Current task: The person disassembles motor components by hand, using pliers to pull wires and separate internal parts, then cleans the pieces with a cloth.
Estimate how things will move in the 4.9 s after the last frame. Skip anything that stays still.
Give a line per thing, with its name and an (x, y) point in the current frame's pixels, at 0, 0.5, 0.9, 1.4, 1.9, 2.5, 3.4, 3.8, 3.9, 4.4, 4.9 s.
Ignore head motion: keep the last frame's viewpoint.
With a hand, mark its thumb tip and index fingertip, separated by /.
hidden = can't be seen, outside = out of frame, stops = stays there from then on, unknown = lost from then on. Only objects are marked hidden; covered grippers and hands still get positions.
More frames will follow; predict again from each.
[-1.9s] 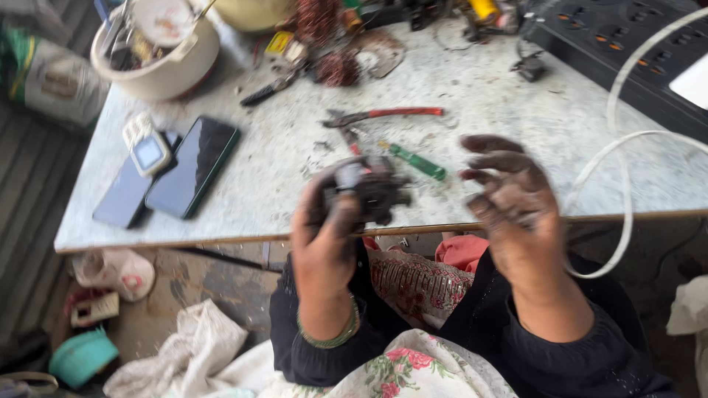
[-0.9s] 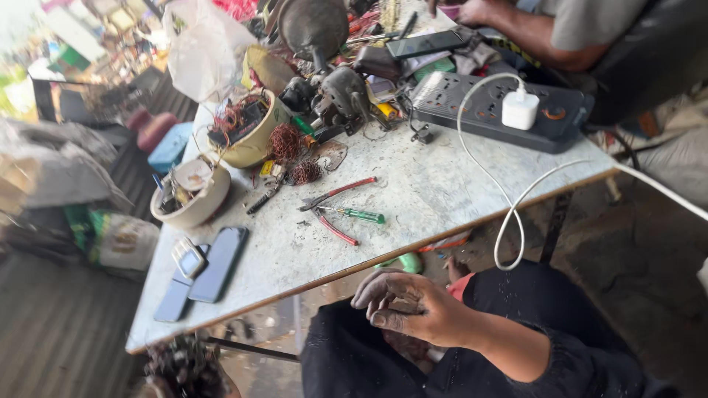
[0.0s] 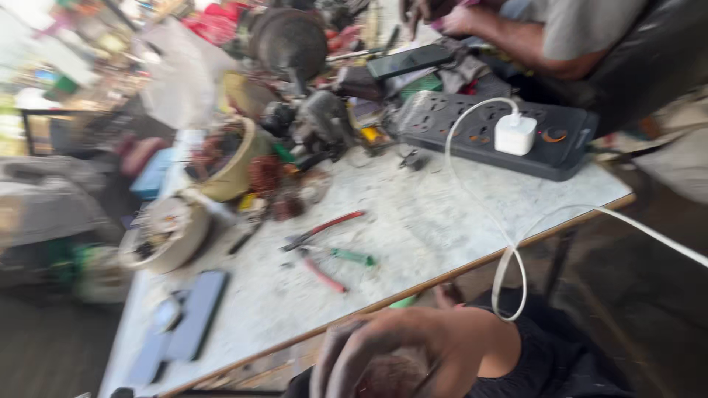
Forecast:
dark metal motor stator: (179, 388) (187, 370) (220, 350) (296, 323) (295, 331) (319, 338) (248, 316) (273, 310) (277, 305) (313, 318) (322, 319)
left hand: (235, 342)/(242, 324) (214, 366)/(220, 348) (193, 365)/(196, 339) (301, 332)/(286, 317) (277, 345)/(274, 328) (312, 345)/(313, 323) (226, 327)/(235, 312) (263, 314)/(262, 302) (272, 311)/(266, 300) (321, 326)/(303, 312) (330, 332)/(311, 313)
right hand: outside/(348, 390) (599, 110)/(509, 105) (359, 271)/(304, 295) (314, 326)/(318, 293) (324, 346)/(316, 327) (367, 234)/(370, 235) (281, 201)/(268, 193) (301, 292)/(283, 285) (315, 299)/(299, 291) (331, 310)/(316, 276) (340, 327)/(330, 299)

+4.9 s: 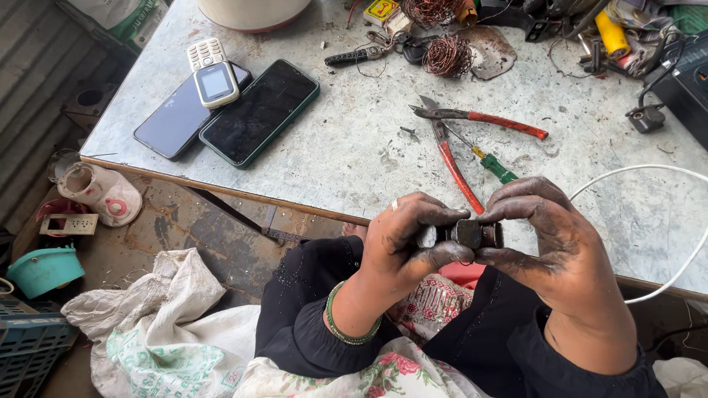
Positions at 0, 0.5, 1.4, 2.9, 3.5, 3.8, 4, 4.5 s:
dark metal motor stator: (462, 234) (455, 226) (474, 197) (491, 194) (464, 193) (440, 186) (420, 195) (346, 185)
left hand: (466, 256)/(455, 219) (412, 187)/(435, 187) (451, 188)/(459, 163) (499, 210)/(487, 176) (472, 209)/(462, 170) (446, 195)/(430, 161) (426, 198)/(408, 168) (329, 171)/(317, 155)
right hand: (481, 259)/(489, 220) (522, 231)/(503, 211) (507, 225)/(524, 192) (521, 212)/(538, 209) (487, 224)/(506, 222) (474, 240)/(482, 236) (457, 250)/(461, 235) (444, 260)/(459, 236)

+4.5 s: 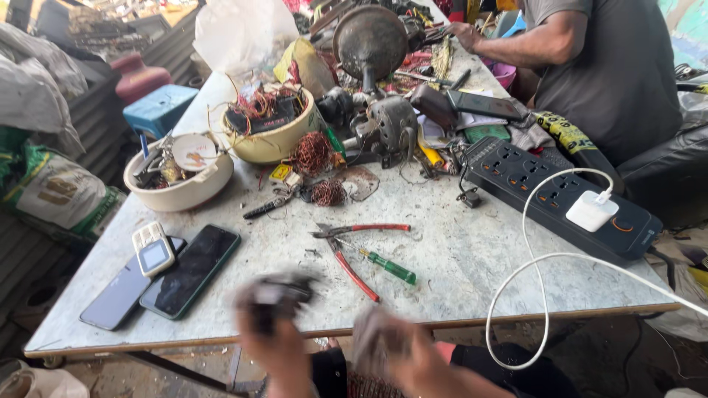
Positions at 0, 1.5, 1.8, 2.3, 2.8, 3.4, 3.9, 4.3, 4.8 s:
dark metal motor stator: (281, 298) (379, 276) (389, 281) (397, 280) (353, 274) (278, 276) (366, 287) (390, 293) (389, 289)
left hand: (265, 291)/(252, 280) (378, 278)/(362, 255) (387, 280)/(375, 257) (404, 283)/(390, 262) (360, 276)/(350, 256) (266, 273)/(250, 258) (357, 293)/(340, 275) (396, 297)/(380, 278) (394, 290)/(379, 272)
right hand: (374, 340)/(378, 314) (416, 295)/(427, 284) (429, 291)/(436, 281) (442, 281)/(445, 285) (410, 321)/(436, 269) (441, 283)/(457, 274) (391, 307)/(395, 288) (424, 290)/(425, 280) (421, 306)/(420, 301)

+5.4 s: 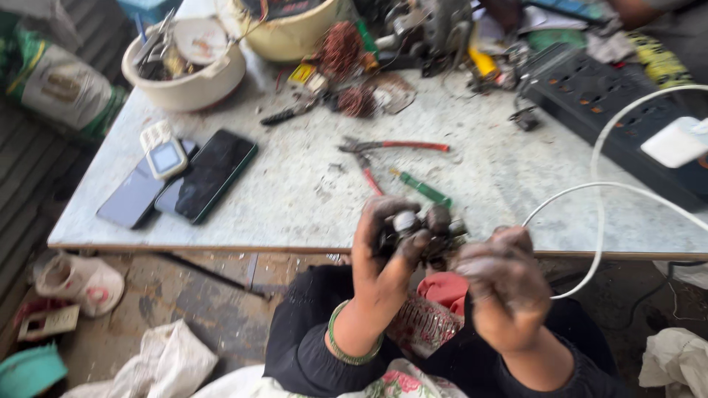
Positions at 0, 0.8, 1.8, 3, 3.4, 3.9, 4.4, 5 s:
dark metal motor stator: (421, 234) (395, 217) (413, 221) (358, 213) (252, 202) (277, 202) (285, 208) (310, 225)
red-handled cutting pliers: (367, 151) (367, 151) (367, 151) (367, 151) (367, 151) (367, 151) (367, 151) (343, 170)
left hand: (423, 237)/(412, 210) (376, 212)/(373, 190) (379, 213)/(391, 192) (325, 210)/(329, 189) (212, 215)/(213, 190) (240, 208)/(243, 186) (251, 208)/(253, 190) (303, 217)/(292, 192)
right hand: (466, 272)/(466, 270) (452, 248)/(461, 229) (444, 251)/(451, 238) (410, 270)/(423, 230) (386, 240)/(380, 208) (415, 151)/(414, 148) (409, 150)/(409, 139) (409, 192)/(416, 171)

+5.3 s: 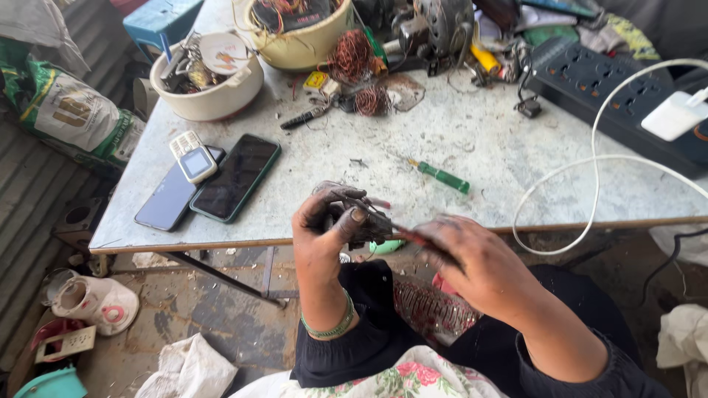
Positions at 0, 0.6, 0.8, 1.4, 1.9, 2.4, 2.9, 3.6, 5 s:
dark metal motor stator: (356, 218) (386, 278) (396, 276) (377, 203) (345, 192) (365, 198) (363, 196) (351, 185) (341, 190)
red-handled cutting pliers: (382, 220) (406, 292) (413, 294) (428, 209) (398, 204) (398, 199) (393, 192) (388, 187) (385, 189)
left hand: (364, 211)/(358, 196) (390, 274)/(394, 252) (400, 269)/(404, 252) (334, 185)/(348, 166) (305, 201)/(309, 179) (330, 212)/(332, 186) (338, 210)/(334, 188) (344, 186)/(331, 175) (313, 188)/(316, 177)
right hand: (429, 259)/(422, 228) (446, 350)/(410, 281) (466, 367)/(411, 277) (435, 284)/(451, 212) (420, 275)/(439, 196) (414, 266)/(436, 193) (417, 259)/(434, 189) (419, 237)/(412, 190) (407, 222)/(398, 215)

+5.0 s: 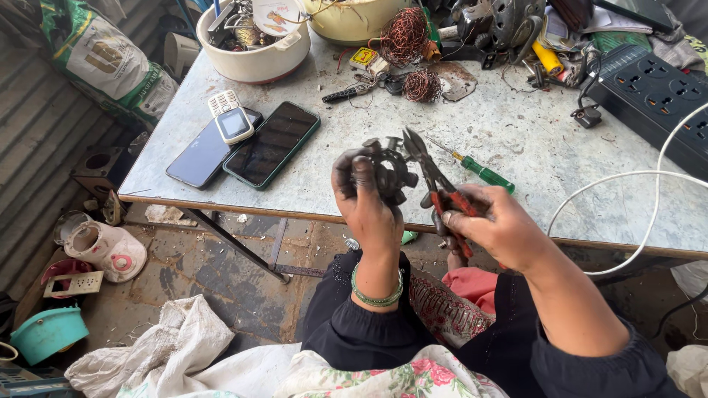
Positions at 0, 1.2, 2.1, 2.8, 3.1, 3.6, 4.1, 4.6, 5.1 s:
dark metal motor stator: (385, 171) (344, 170) (356, 170) (362, 196) (357, 206) (384, 217) (417, 234) (458, 307) (468, 322)
red-handled cutting pliers: (433, 177) (501, 117) (502, 118) (502, 118) (510, 115) (544, 41) (535, 164) outside outside
left hand: (357, 165)/(359, 155) (312, 166)/(308, 159) (335, 167)/(313, 147) (349, 198)/(325, 167) (349, 200)/(324, 179) (383, 221)/(374, 182) (384, 212)/(393, 189) (435, 272)/(446, 250) (457, 275)/(472, 260)
right hand: (448, 215)/(436, 206) (485, 133)/(483, 104) (486, 163)/(528, 111) (496, 183)/(501, 137) (487, 144)/(493, 134) (561, 163)/(537, 136) (546, 265)/(528, 223) outside/(549, 358) outside/(521, 359)

